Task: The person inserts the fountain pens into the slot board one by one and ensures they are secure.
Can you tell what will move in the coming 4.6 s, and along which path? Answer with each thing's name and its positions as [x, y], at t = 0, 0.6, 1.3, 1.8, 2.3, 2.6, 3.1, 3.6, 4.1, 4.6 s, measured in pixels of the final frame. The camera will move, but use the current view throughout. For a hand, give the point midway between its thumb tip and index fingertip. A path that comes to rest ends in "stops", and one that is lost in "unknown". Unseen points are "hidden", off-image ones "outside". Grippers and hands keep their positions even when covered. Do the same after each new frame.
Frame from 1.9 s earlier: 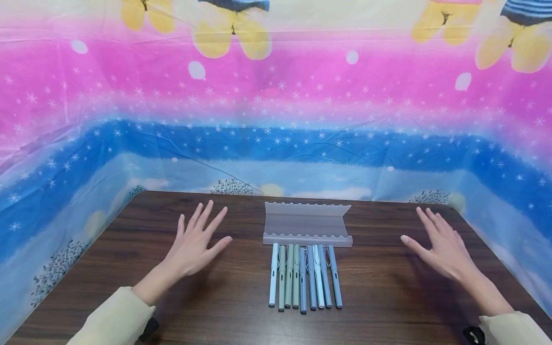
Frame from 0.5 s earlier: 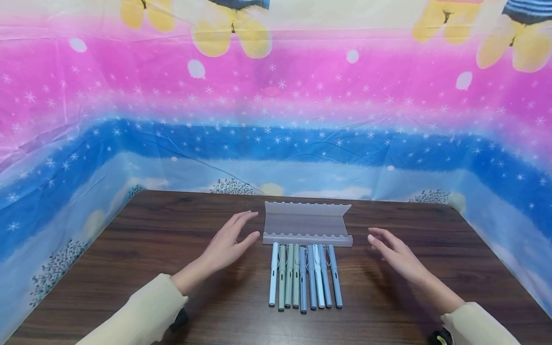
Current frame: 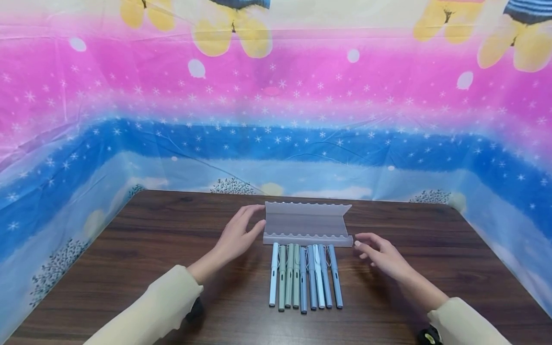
blue-gray fountain pen: [336, 276] [336, 276] [336, 276] [343, 279] [344, 281] [347, 278] [347, 266] [348, 251] [347, 234] [349, 218]
left hand: [260, 211] [264, 208] [266, 203] [265, 199] stops
right hand: [346, 236] [330, 246] [322, 246] [321, 248] [322, 251] [326, 247] [329, 235] [334, 222] [337, 208] [339, 195]

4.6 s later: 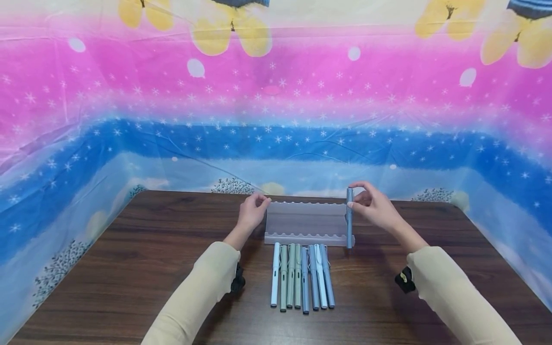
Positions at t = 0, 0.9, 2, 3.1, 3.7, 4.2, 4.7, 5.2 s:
right hand: [340, 194] [341, 188] [338, 192] [346, 192] [346, 207] [343, 221] [333, 233] [324, 243]

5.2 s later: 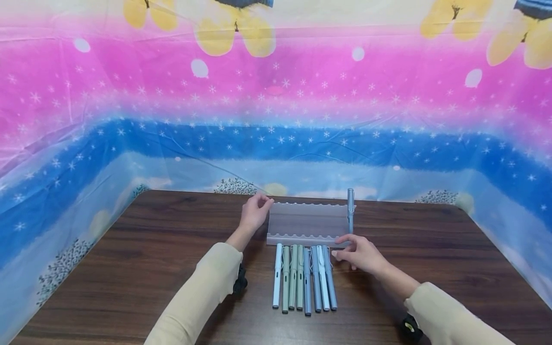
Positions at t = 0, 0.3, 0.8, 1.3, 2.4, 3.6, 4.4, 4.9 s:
blue-gray fountain pen: [329, 278] [329, 278] [333, 279] [349, 282] [353, 283] [354, 242] [350, 216] [347, 209]
right hand: [326, 244] [322, 247] [320, 249] [329, 250] [327, 253] [338, 213] [338, 190] [337, 184]

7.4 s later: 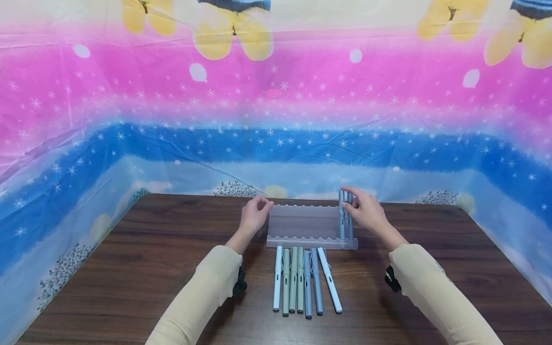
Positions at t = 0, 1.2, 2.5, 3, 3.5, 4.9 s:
right hand: [333, 194] [329, 217] [319, 248] [318, 250] [316, 250] [314, 254]

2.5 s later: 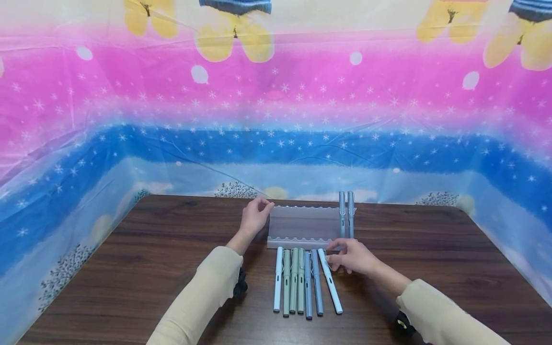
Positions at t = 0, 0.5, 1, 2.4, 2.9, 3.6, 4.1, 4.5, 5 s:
pale blue fountain pen: [330, 281] [331, 281] [332, 284] [333, 287] [338, 277] [341, 260] [341, 240] [340, 227] [340, 216]
right hand: [320, 250] [319, 251] [316, 252] [315, 255] [320, 245] [325, 229] [327, 212] [328, 200] [328, 191]

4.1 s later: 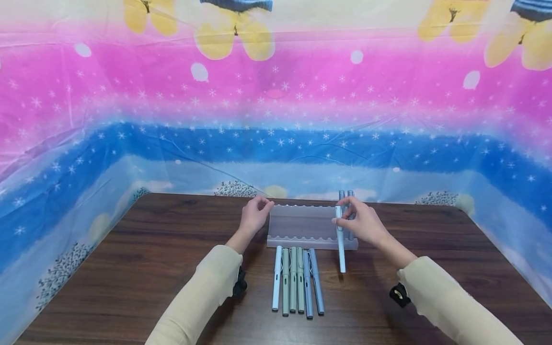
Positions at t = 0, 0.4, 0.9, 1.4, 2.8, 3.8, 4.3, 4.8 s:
pale blue fountain pen: [341, 240] [340, 226] [340, 215] [337, 211] [333, 216] stops
right hand: [327, 211] [328, 199] [328, 190] [327, 187] [326, 197] [326, 197] [327, 195] [327, 207]

